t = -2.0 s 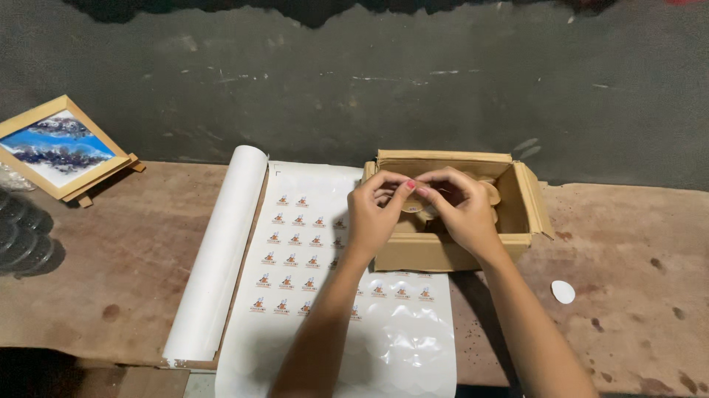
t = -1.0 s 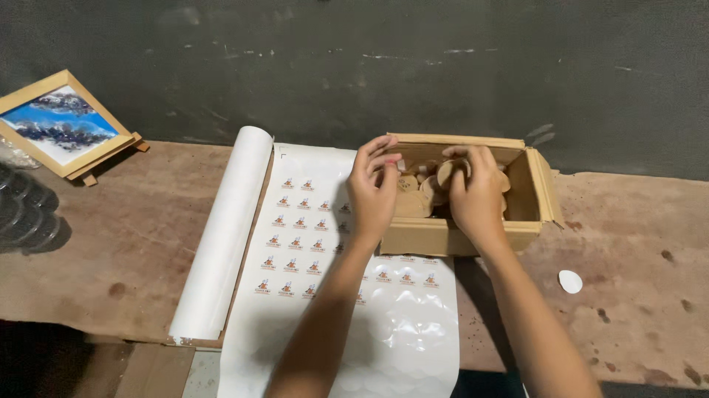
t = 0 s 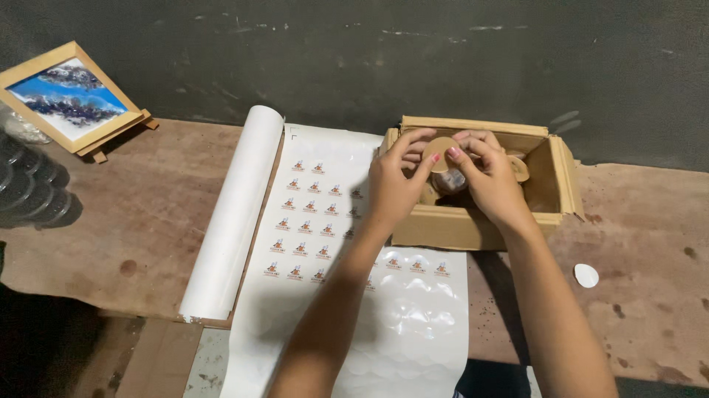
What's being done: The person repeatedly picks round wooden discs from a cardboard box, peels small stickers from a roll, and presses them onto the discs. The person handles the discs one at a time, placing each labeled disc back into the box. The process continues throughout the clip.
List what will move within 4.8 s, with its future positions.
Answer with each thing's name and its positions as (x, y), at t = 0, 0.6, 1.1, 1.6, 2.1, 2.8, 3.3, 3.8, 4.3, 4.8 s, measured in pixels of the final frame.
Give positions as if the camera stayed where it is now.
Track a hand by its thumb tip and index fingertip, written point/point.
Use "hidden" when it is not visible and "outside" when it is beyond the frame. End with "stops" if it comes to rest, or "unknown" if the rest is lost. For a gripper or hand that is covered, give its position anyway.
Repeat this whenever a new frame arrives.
round wooden disc: (441, 154) (440, 147) (427, 139) stops
left hand: (435, 154)/(432, 131) (432, 152)/(429, 139) (421, 145)/(418, 134) stops
right hand: (451, 147)/(448, 152) (454, 149)/(459, 148) (401, 267)/(397, 262) (375, 285)/(366, 278) (382, 278)/(375, 280) (384, 288)/(372, 277) (375, 281)/(370, 278) (375, 281)/(368, 278) (376, 282)/(371, 283) (380, 280)/(371, 273)

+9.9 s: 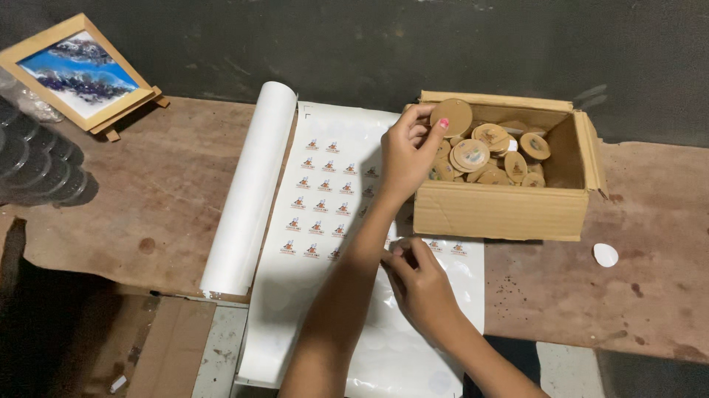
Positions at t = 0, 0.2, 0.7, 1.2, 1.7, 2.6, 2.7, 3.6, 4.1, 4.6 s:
right hand: (389, 263)/(383, 256) (380, 263)/(382, 265) (384, 263)/(379, 266) (383, 263)/(377, 269) (398, 265)/(376, 268) (386, 259)/(386, 258) stops

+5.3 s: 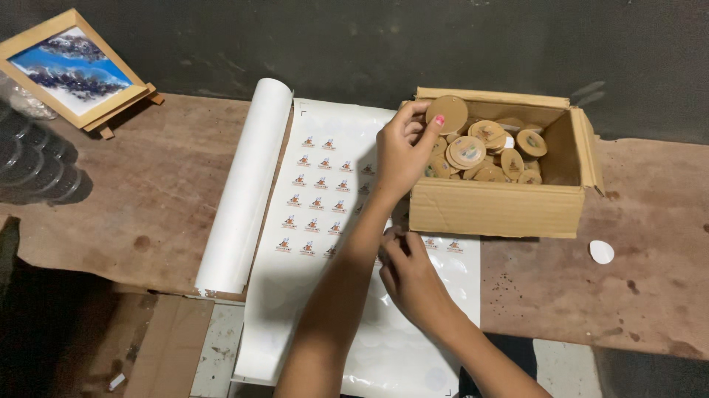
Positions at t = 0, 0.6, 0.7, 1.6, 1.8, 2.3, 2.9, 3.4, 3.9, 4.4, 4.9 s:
round wooden disc: (446, 114) (447, 114) (448, 114) (446, 115) (447, 114) (447, 114) (451, 114) (466, 114) (463, 118) stops
small clear printed sticker: (379, 260) hidden hidden (380, 260) (380, 259) (495, 150) (484, 120) (477, 117) (467, 120) stops
left hand: (439, 119)/(438, 110) (439, 119)/(437, 111) (439, 119)/(438, 111) (440, 119)/(434, 107) (440, 120)/(434, 108) (442, 118)/(436, 108) (445, 121)/(434, 97) (453, 130)/(459, 103) (447, 131)/(461, 106) (449, 133)/(463, 107) (438, 136)/(460, 111)
right hand: (391, 263)/(378, 242) (381, 259)/(379, 253) (382, 257)/(382, 255) (376, 252)/(375, 254) (382, 262)/(379, 259) (503, 155)/(511, 140) (493, 114)/(501, 110) (492, 117)/(509, 90) (485, 124)/(493, 109) (479, 125)/(487, 113) (479, 127)/(487, 115)

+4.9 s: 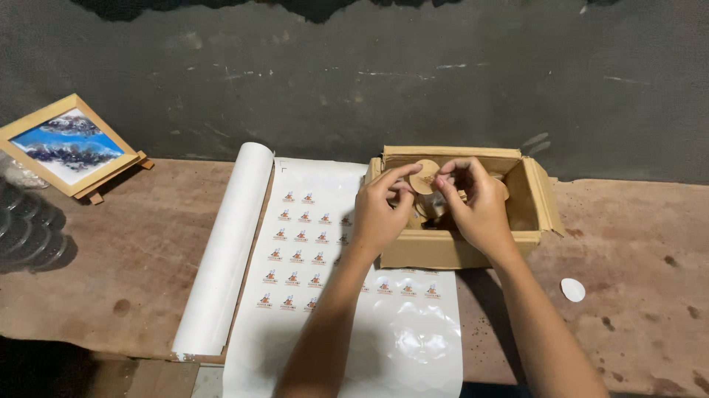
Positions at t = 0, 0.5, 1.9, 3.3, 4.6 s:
round wooden disc: (424, 176) (425, 177) (425, 178) (423, 187) (472, 185)
small clear printed sticker: (425, 178) (426, 178) (426, 179) (423, 187) (472, 185)
left hand: (402, 191)/(419, 168) (407, 180)/(420, 170) (411, 180)/(420, 170) (418, 193)/(419, 176) (396, 188)/(401, 159)
right hand: (437, 181)/(443, 171) (438, 182)/(442, 170) (435, 184)/(440, 176) (425, 189)/(433, 178) (479, 208)/(483, 204)

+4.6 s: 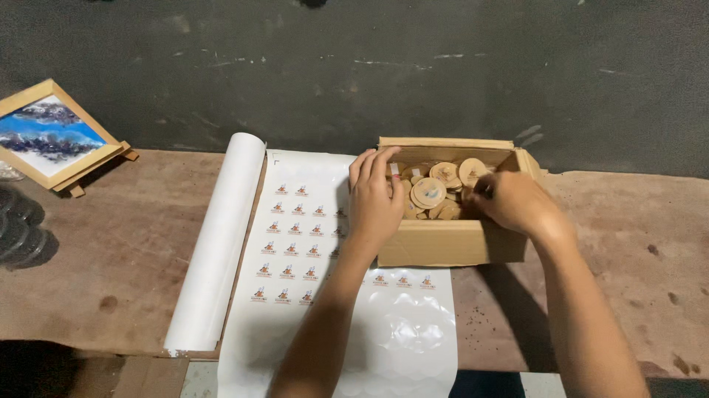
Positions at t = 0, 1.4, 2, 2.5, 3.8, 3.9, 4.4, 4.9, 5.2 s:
wooden disc with white strip: hidden hidden hidden (457, 201) (449, 198) (450, 198) (448, 194) (431, 186) hidden
left hand: (392, 179)/(397, 150) (400, 182)/(406, 167) (403, 184)/(406, 167) (402, 182)/(407, 168) (402, 182)/(408, 169) stops
right hand: (473, 199)/(477, 196) (453, 221)/(476, 209) (449, 218)/(465, 212) (447, 216)/(473, 215) (450, 223)/(468, 208) (453, 224)/(471, 201) (447, 224)/(468, 200) (439, 224)/(452, 194) (429, 229)/(428, 184)

